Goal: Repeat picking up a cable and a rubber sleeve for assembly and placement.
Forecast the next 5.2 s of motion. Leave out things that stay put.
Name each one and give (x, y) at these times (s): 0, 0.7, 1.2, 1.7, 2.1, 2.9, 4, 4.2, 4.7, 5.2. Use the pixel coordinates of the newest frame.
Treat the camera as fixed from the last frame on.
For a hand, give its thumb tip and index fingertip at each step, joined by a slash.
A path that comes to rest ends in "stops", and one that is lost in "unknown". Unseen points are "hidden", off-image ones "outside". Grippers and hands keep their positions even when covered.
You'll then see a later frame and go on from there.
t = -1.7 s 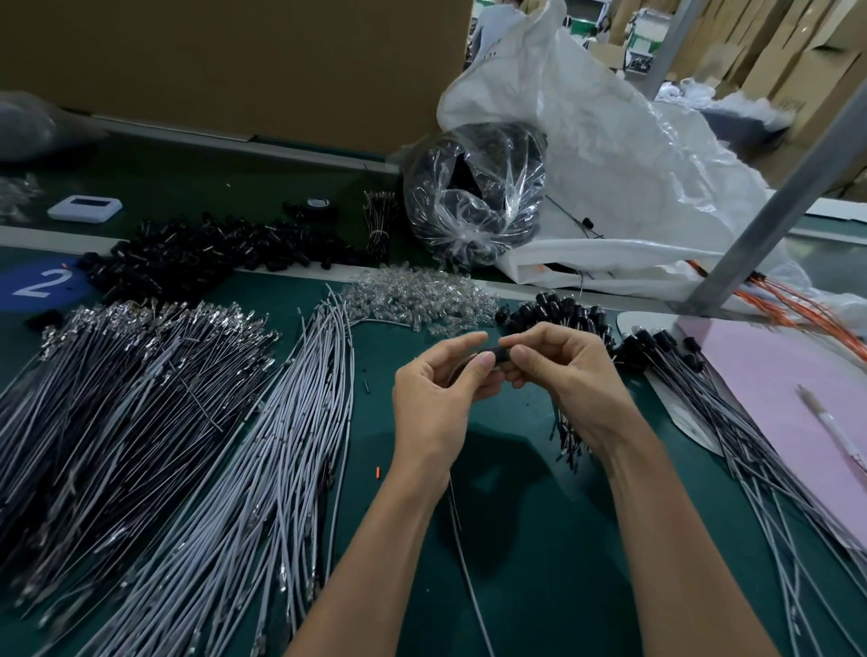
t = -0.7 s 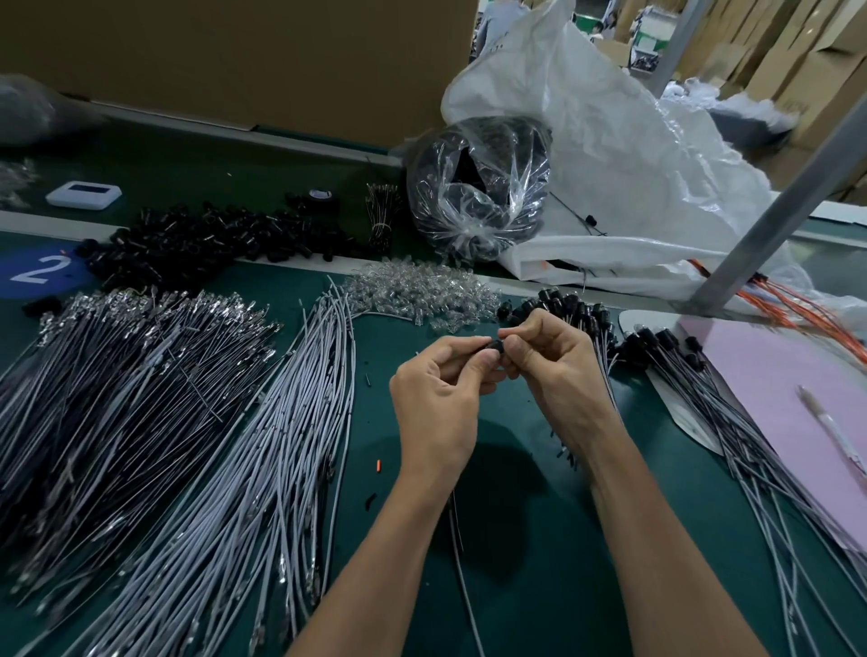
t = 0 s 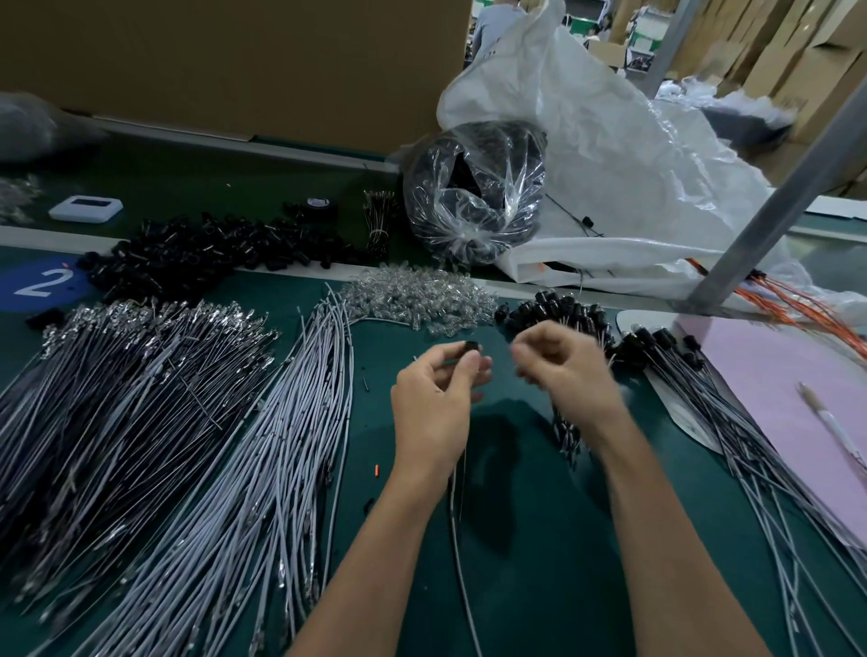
wire pair with black rubber sleeve: (452, 499) (511, 488) (514, 484) (531, 480) (520, 477) (512, 471) (509, 474) stops
left hand: (473, 356)/(480, 350) (462, 335)/(478, 335) (470, 336)/(487, 334) (462, 334)/(480, 329) (463, 336)/(482, 331) (447, 335)/(455, 323) (429, 327)/(437, 318) (427, 327)/(430, 320) (440, 331)/(445, 326) (437, 332)/(443, 331)
right hand: (511, 351)/(512, 352) (463, 363)/(457, 374) (467, 356)/(457, 356) (473, 355)/(460, 361) (466, 353)/(455, 356) (463, 358)/(452, 365) (459, 361)/(449, 357) (457, 363)/(450, 352) (469, 357)/(463, 349) (463, 360)/(455, 355)

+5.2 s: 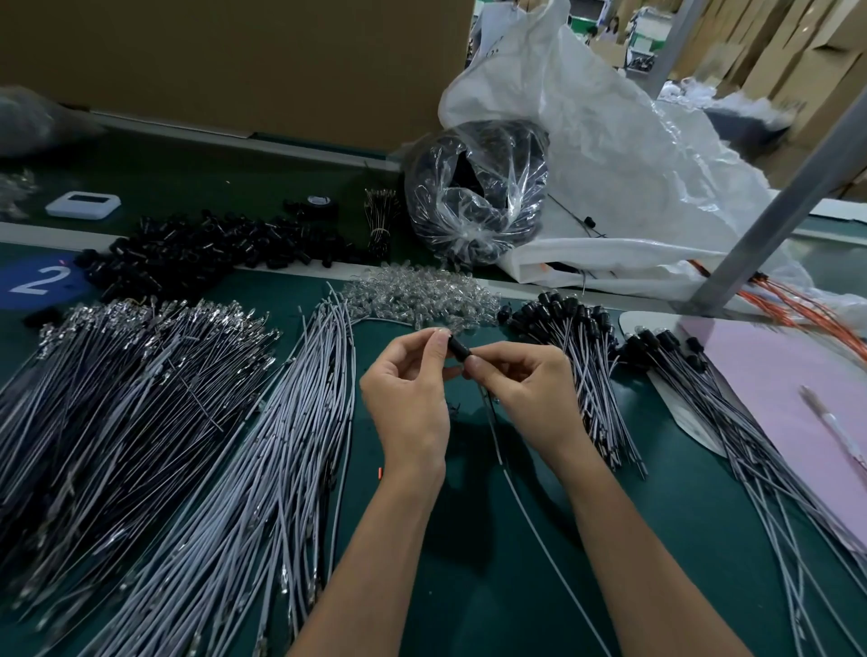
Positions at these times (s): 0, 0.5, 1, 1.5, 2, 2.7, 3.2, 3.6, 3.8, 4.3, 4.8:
wire pair with black rubber sleeve: (509, 481) (511, 482) (504, 477) (504, 480) (503, 478) (492, 476) (462, 474) (446, 490) (446, 497) (444, 506) (445, 510)
left hand: (440, 333)/(446, 332) (440, 334)/(445, 331) (456, 331)/(456, 324) (457, 333)/(460, 329) (461, 330)/(460, 325) (470, 331)/(476, 321) (424, 318)/(432, 317) (430, 335)/(428, 327) (463, 346)/(458, 334) (494, 364)/(492, 346) (488, 359)/(491, 340)
right hand: (465, 362)/(458, 357) (463, 362)/(456, 358) (464, 364)/(455, 359) (466, 365)/(454, 363) (459, 368)/(455, 364) (459, 362)/(451, 362) (475, 338)/(460, 350) (492, 393)/(483, 384) (493, 395)/(489, 386) (507, 348)/(503, 342) (506, 346)/(502, 340)

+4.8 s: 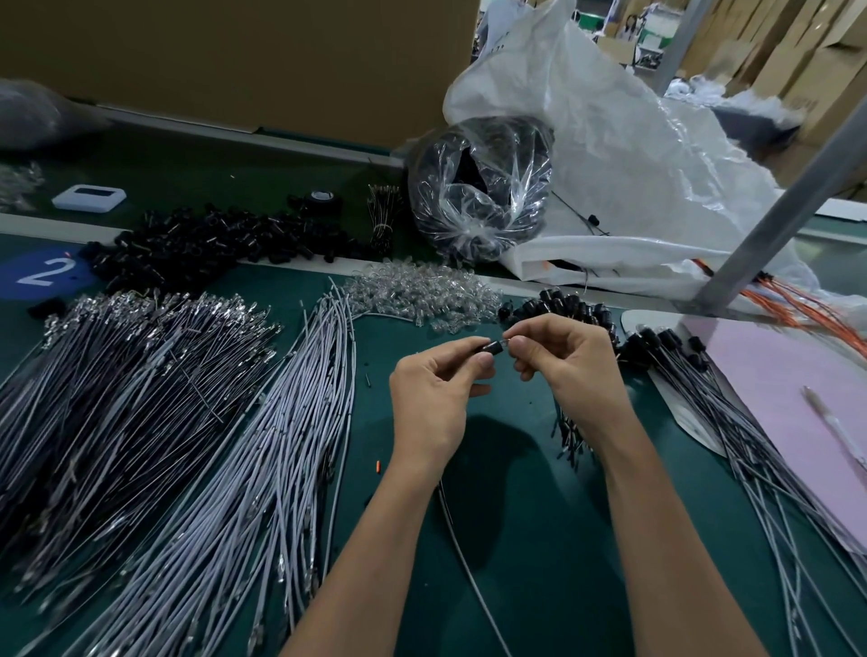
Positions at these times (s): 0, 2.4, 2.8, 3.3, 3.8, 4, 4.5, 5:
wire pair with black rubber sleeve: (443, 504) (773, 394) (769, 434) stops
single light grey cable: hidden hidden hidden hidden hidden (305, 453) (322, 422) (467, 386)
left hand: (488, 355)/(491, 336) (416, 311)/(465, 317) (485, 348)/(482, 328) (345, 372)/(337, 357) (346, 365)/(321, 343) (343, 372)/(331, 339) (333, 328)/(352, 331) (463, 395)/(471, 389)
right hand: (507, 343)/(502, 336) (728, 284)/(719, 294) (523, 334)/(518, 336) (477, 362)/(471, 366) (477, 361)/(470, 364) (475, 364)/(467, 366) (474, 361)/(466, 364) (482, 337)/(473, 338)

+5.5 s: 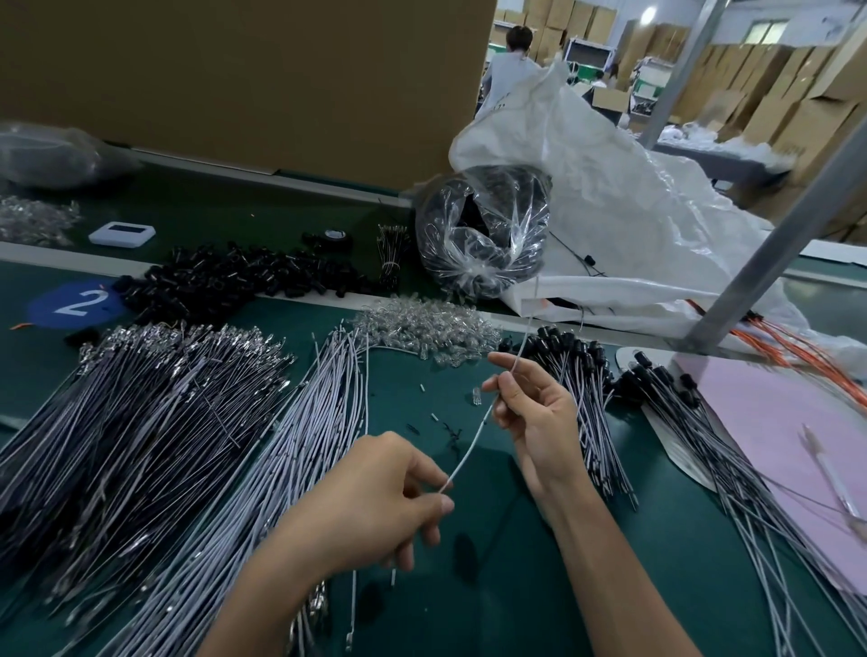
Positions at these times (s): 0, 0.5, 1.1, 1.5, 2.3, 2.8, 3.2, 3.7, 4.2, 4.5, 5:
single light grey cable: (463, 461) (465, 458) (466, 427) (533, 487) (527, 486) (525, 485) (515, 484) (496, 485) (496, 489) (515, 473) (514, 472)
single black wire: hidden hidden hidden hidden hidden hidden (304, 384) (459, 404) (474, 409) (506, 410) (476, 391)
left hand: (447, 494)/(455, 495) (410, 530)/(425, 513) (409, 451)/(416, 441) (292, 413)/(291, 388) (236, 390)/(256, 376) (231, 409)/(251, 390) (327, 369)/(330, 365) (452, 428)/(483, 417) (454, 434)/(477, 438) (410, 348)/(421, 344) (307, 288)/(319, 294)
right hand: (494, 375)/(486, 358) (513, 365)/(492, 360) (537, 369)/(524, 354) (504, 374)/(481, 381) (495, 376)/(474, 384) (494, 378)/(473, 386) (486, 385)/(468, 388) (460, 400)/(443, 401) (471, 403)/(453, 409) (488, 383)/(477, 381) (472, 386)/(466, 384)

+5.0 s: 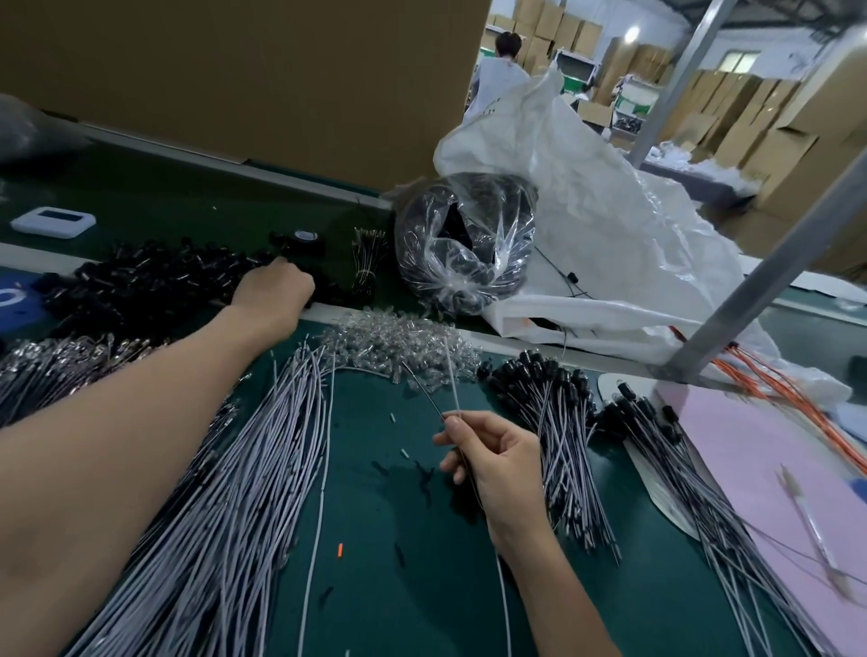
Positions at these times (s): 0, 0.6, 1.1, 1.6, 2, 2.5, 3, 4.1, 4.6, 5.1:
single light grey cable: (490, 522) (498, 516) (498, 517) (500, 524) (501, 523) (500, 519) (514, 512) (511, 518) (510, 518) (513, 527)
single black wire: (452, 427) (455, 419) (451, 424) (462, 425) (462, 424) (459, 422) (483, 416) (467, 415) (462, 417) (460, 426)
black rubber sleeve: hidden (369, 391) (367, 408) (355, 644) (199, 566) (322, 534) (395, 393) (406, 400) stops
bundle of light grey cables: (240, 535) (240, 535) (240, 535) (199, 567) (138, 537) (145, 525) stops
left hand: (269, 298)/(283, 306) (364, 402)/(372, 383) (360, 410)/(372, 394) outside/(352, 656) (193, 594)/(213, 570) (299, 506)/(332, 531) (390, 397)/(395, 379) (406, 405)/(406, 386) (411, 411)/(409, 389) (415, 409)/(415, 387)
right hand: (448, 422)/(442, 419) (456, 415)/(457, 408) (455, 418)/(457, 413) (462, 415)/(466, 411) (462, 414)/(463, 412) (459, 412)/(461, 409) (484, 407)/(490, 401) (469, 410)/(472, 404) (465, 416)/(466, 409) (463, 418)/(461, 416)

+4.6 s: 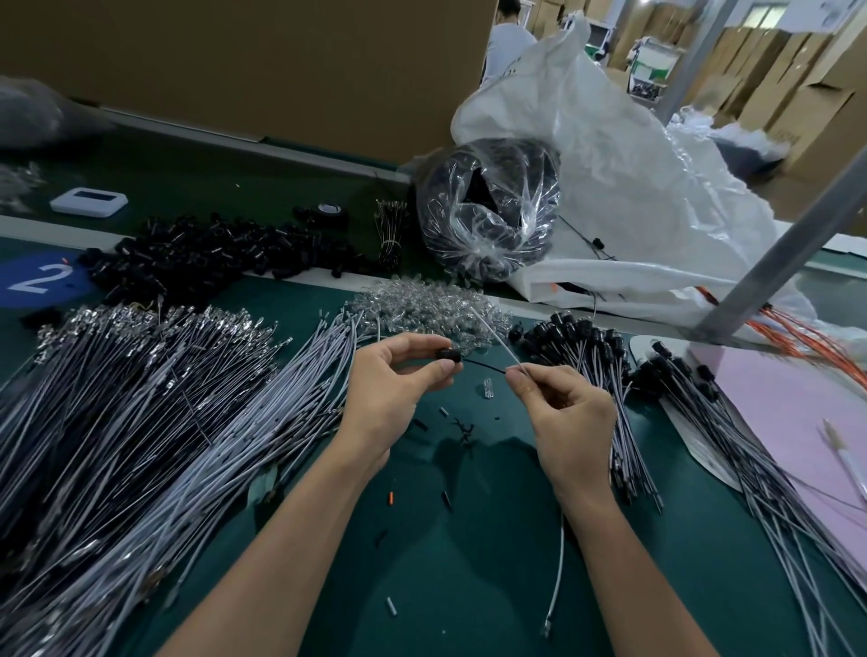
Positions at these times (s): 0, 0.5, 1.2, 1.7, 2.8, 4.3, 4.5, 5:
black rubber sleeve: (448, 356) (454, 358) (471, 364) (473, 364) (477, 356) (470, 367) (483, 369) (452, 347)
left hand: (454, 368)/(452, 347) (459, 366)/(459, 344) (475, 371)/(474, 351) (473, 366)/(473, 353) (477, 365)/(478, 348) (476, 382)/(477, 353) (482, 363)/(486, 351) (446, 350)/(427, 331)

